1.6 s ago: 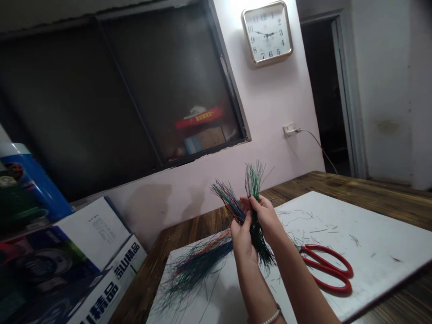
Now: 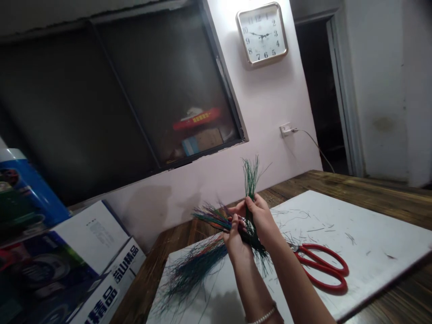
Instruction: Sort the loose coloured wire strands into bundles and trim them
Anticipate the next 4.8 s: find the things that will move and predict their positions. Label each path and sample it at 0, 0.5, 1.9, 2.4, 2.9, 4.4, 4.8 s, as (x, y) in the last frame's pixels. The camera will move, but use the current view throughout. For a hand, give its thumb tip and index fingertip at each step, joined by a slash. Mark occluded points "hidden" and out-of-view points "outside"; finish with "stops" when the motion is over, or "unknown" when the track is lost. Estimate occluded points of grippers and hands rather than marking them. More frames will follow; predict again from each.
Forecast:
green wire bundle: (251, 209) (256, 204) (294, 172) (320, 181) (310, 174) (318, 182) (314, 178)
multicoloured wire bundle: (231, 228) hidden hidden hidden (262, 205) (278, 207) (274, 208)
right hand: (243, 195)/(246, 202) (248, 191)/(255, 199) (283, 174)/(282, 173) (312, 181)/(313, 180) (305, 173)/(288, 164) (292, 176)/(295, 181) (298, 173)/(294, 180)

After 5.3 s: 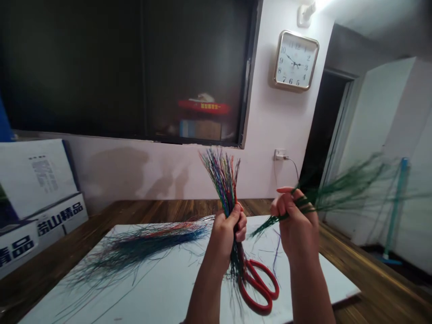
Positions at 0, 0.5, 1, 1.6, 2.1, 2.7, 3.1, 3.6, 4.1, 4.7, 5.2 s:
green wire bundle: (302, 203) (274, 208) (274, 209) (275, 209) (276, 206) (275, 204) (277, 204) (280, 203) (262, 210) (263, 209) (261, 207)
multicoloured wire bundle: (232, 216) (244, 213) (244, 214) (246, 216) (242, 218) (239, 218) (235, 217) (233, 216) (235, 206) (235, 215) (234, 213)
left hand: (245, 203)/(242, 214) (260, 209)/(257, 215) (259, 208)/(260, 205) (259, 210)/(258, 215) (256, 206)/(255, 220) (256, 206)/(252, 207) (250, 206)/(245, 208) (246, 206)/(241, 210) (250, 210)/(243, 204) (245, 209)/(239, 200) (244, 202)/(241, 207)
right hand: (283, 193)/(279, 192) (251, 200)/(250, 199) (252, 200)/(252, 200) (256, 198)/(257, 203) (262, 194)/(265, 202) (256, 193)/(256, 200) (263, 191)/(260, 206) (266, 189)/(265, 207) (235, 208)/(238, 210) (244, 199)/(239, 207) (245, 196)/(246, 208)

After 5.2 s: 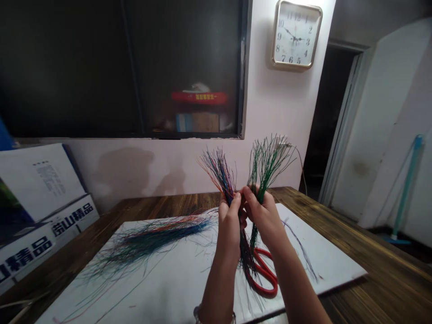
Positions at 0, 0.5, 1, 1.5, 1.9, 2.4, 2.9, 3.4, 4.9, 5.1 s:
green wire bundle: (260, 197) (269, 196) (300, 194) (257, 203) (253, 206) (259, 201) (267, 200) (262, 199) (261, 206) (258, 205)
multicoloured wire bundle: (233, 205) (229, 208) (220, 211) (226, 205) (226, 205) (227, 208) (208, 213) (216, 216) (238, 220) (239, 222)
left hand: (242, 193)/(240, 198) (230, 189)/(231, 200) (221, 188)/(221, 198) (225, 187)/(232, 198) (228, 189)/(234, 196) (236, 195)/(232, 200) (215, 203)/(213, 201) (231, 203)/(228, 202) (248, 225)/(250, 207) (251, 222)/(251, 207)
right hand: (242, 187)/(244, 200) (253, 183)/(251, 197) (292, 177)/(292, 186) (232, 206)/(236, 211) (233, 214)/(238, 212) (239, 197)/(242, 203) (250, 196)/(260, 204) (240, 196)/(247, 204) (239, 204)/(239, 206) (238, 205)/(241, 208)

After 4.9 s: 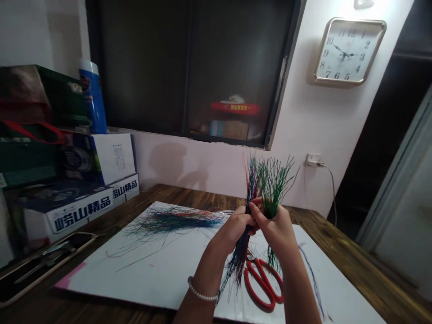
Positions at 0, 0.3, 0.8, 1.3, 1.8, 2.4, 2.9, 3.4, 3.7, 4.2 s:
green wire bundle: (270, 212) (269, 210) (274, 211) (276, 210) (287, 212) (283, 213) (278, 211) (291, 214) (284, 213) (279, 212)
multicoloured wire bundle: (247, 219) (247, 221) (251, 228) (246, 228) (242, 228) (236, 220) (240, 227) (248, 228) (255, 223) (245, 222)
left hand: (255, 225)/(261, 210) (258, 223)/(261, 211) (262, 213)/(263, 214) unknown
right hand: (250, 204)/(250, 206) (250, 206)/(252, 210) (259, 209)/(263, 214) (261, 206)/(265, 211) (285, 196)/(286, 208) (275, 196)/(274, 201) (259, 203)/(259, 202) (265, 212)/(267, 211) (260, 212)/(262, 209) (256, 206)/(258, 205)

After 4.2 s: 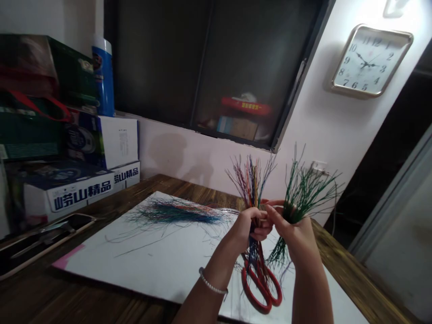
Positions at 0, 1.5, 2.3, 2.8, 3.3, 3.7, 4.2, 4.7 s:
green wire bundle: (292, 214) (274, 210) (285, 220) (278, 219) (271, 218) (267, 217) (273, 213) (276, 209)
multicoloured wire bundle: (254, 221) (241, 217) (229, 202) (232, 201) (232, 202) (233, 206) (233, 212) (246, 219)
left hand: (265, 218)/(263, 223) (253, 206)/(261, 207) (241, 195)/(244, 196) (244, 194)/(248, 201) (245, 194)/(248, 201) (246, 195)/(249, 204) (247, 204)/(248, 211) (268, 213)/(271, 219)
right hand: (267, 206)/(268, 206) (260, 203)/(261, 212) (284, 203)/(281, 201) unknown

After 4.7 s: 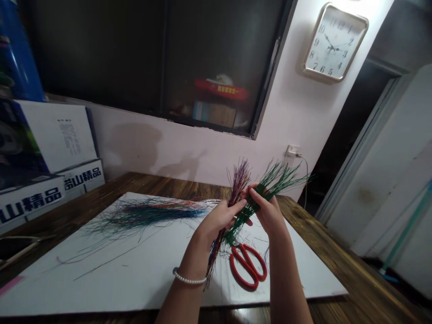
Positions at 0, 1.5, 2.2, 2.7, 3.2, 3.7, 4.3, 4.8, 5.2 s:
green wire bundle: (257, 198) (264, 182) (267, 181) (267, 179) (269, 182) (275, 182) (276, 182) (270, 180) (271, 182)
multicoloured wire bundle: (228, 212) (235, 200) (236, 200) (234, 199) (235, 199) (241, 201) stops
left hand: (250, 203)/(252, 208) (263, 198)/(259, 196) (266, 198)/(263, 197) (261, 195)/(260, 194) (261, 200)/(251, 206) (266, 202)/(265, 202) (267, 201)/(266, 203) (263, 201)/(262, 200) (261, 200)/(259, 204)
right hand: (252, 190)/(251, 188) (265, 184)/(263, 181) (269, 184)/(267, 182) (259, 188)/(264, 182) (258, 189)/(262, 182) (269, 184)/(275, 180) (273, 184)/(279, 180) (266, 185)/(271, 179) (254, 188)/(258, 185)

